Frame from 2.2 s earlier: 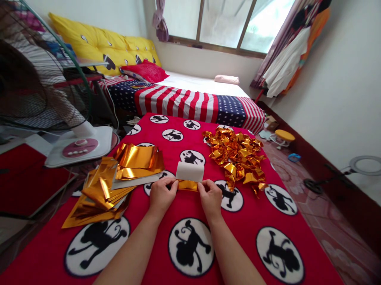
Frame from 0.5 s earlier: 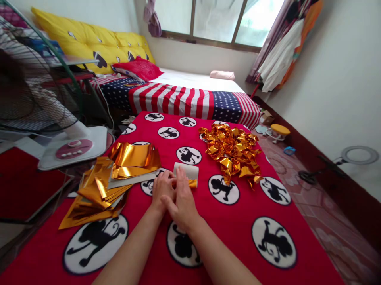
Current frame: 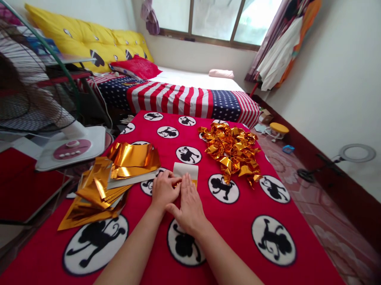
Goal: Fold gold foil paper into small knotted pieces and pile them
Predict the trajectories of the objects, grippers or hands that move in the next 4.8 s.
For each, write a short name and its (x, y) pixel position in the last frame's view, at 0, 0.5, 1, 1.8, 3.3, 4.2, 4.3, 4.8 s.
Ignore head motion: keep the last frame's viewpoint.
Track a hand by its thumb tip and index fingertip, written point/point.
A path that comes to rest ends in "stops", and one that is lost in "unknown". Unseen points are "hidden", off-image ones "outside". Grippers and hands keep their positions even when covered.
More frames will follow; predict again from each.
left hand: (180, 182)/(182, 180) (174, 178)/(178, 178) (206, 203)/(207, 179) (180, 192)/(185, 177) (158, 173)/(162, 170) (180, 203)/(179, 180) (178, 201)/(179, 180) (177, 200)/(179, 181)
right hand: (166, 203)/(183, 177) (178, 207)/(190, 181) (182, 204)/(185, 182) (160, 202)/(175, 175) unknown

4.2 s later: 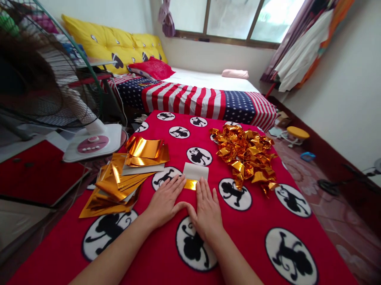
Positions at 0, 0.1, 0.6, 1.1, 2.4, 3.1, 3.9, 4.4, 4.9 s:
gold foil sheet with white backing: (195, 176) (195, 176) (195, 177) (197, 181) (197, 189) (195, 186) (193, 191) (190, 192) (192, 189)
left hand: (189, 205)/(190, 181) (187, 203)/(189, 182) (187, 201)/(189, 182) (186, 187)/(188, 178) (185, 173)/(184, 187) (188, 180)/(185, 170) (188, 182)/(189, 179) (187, 187)/(190, 177) (189, 184)/(191, 179)
right hand: (189, 202)/(198, 183) (190, 200)/(198, 181) (195, 200)/(202, 183) (198, 207)/(201, 191) (213, 178)/(214, 185) (211, 177)/(207, 177) (204, 182)/(207, 183) (198, 188)/(200, 180) (199, 187)/(198, 180)

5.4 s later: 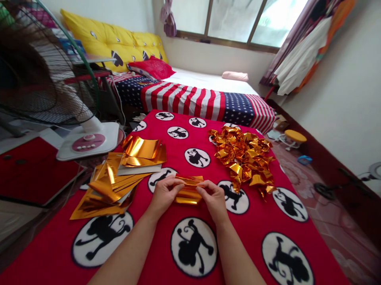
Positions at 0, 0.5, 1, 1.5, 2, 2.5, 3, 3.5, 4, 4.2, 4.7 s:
left hand: (185, 185)/(187, 184) (186, 185)/(184, 184) (186, 186)/(184, 182) (185, 185)/(183, 178) (184, 185)/(183, 180) (183, 185)/(182, 182) (182, 184)/(182, 181) (183, 183)/(182, 181) (182, 183)/(182, 181) (182, 183)/(182, 183) (182, 183)/(182, 185)
right hand: (197, 187)/(197, 188) (199, 186)/(203, 186) (199, 186)/(207, 183) (201, 186)/(208, 182) (200, 186)/(207, 182) (200, 185)/(204, 180) (202, 186)/(205, 181) (203, 185)/(205, 183) (204, 185)/(205, 185) stops

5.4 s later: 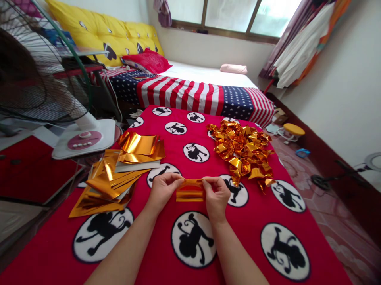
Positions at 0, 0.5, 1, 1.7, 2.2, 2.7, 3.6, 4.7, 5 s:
gold foil sheet with white backing: (190, 190) (189, 192) (188, 196) (187, 198) (186, 199) (184, 194) stops
right hand: (205, 179)/(205, 181) (203, 180)/(203, 181) (195, 185)/(194, 182) (195, 186)/(195, 191) (195, 186)/(195, 191) (202, 183)/(201, 188) (203, 186)/(201, 186) (168, 214)/(183, 184) (179, 208)/(192, 184)

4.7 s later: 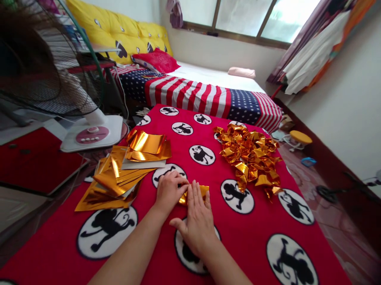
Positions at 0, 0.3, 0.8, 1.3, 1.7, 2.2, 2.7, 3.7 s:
left hand: (187, 184)/(188, 184) (190, 184)/(189, 185) (205, 192)/(204, 179) (224, 207)/(222, 180) (198, 192)/(198, 175) (190, 186)/(192, 172) unknown
right hand: (172, 215)/(189, 186) (184, 211)/(197, 187) (190, 210)/(199, 188) unknown

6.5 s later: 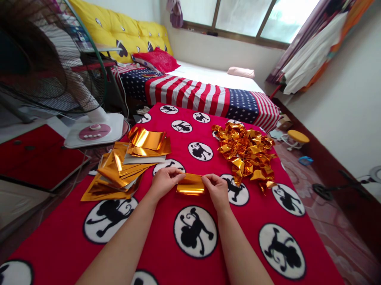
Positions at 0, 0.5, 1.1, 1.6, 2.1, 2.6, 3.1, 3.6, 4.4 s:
gold foil sheet with white backing: (191, 184) (194, 178) (186, 168) (186, 192) (192, 186) (193, 186) (193, 185) (193, 186) (193, 179)
left hand: (184, 174)/(182, 177) (182, 169)/(182, 168) (188, 170)/(188, 171) (192, 181)/(188, 188) (192, 178)/(190, 169) (190, 177)/(188, 170) (187, 177)/(189, 167) (188, 180)/(196, 182) (183, 195)/(189, 185)
right hand: (203, 176)/(202, 180) (208, 175)/(206, 174) (199, 185)/(194, 180) (197, 182)/(196, 172) (206, 177)/(204, 176) (208, 177)/(205, 178) (206, 175)/(205, 173) (211, 192)/(201, 190) (204, 189)/(200, 189)

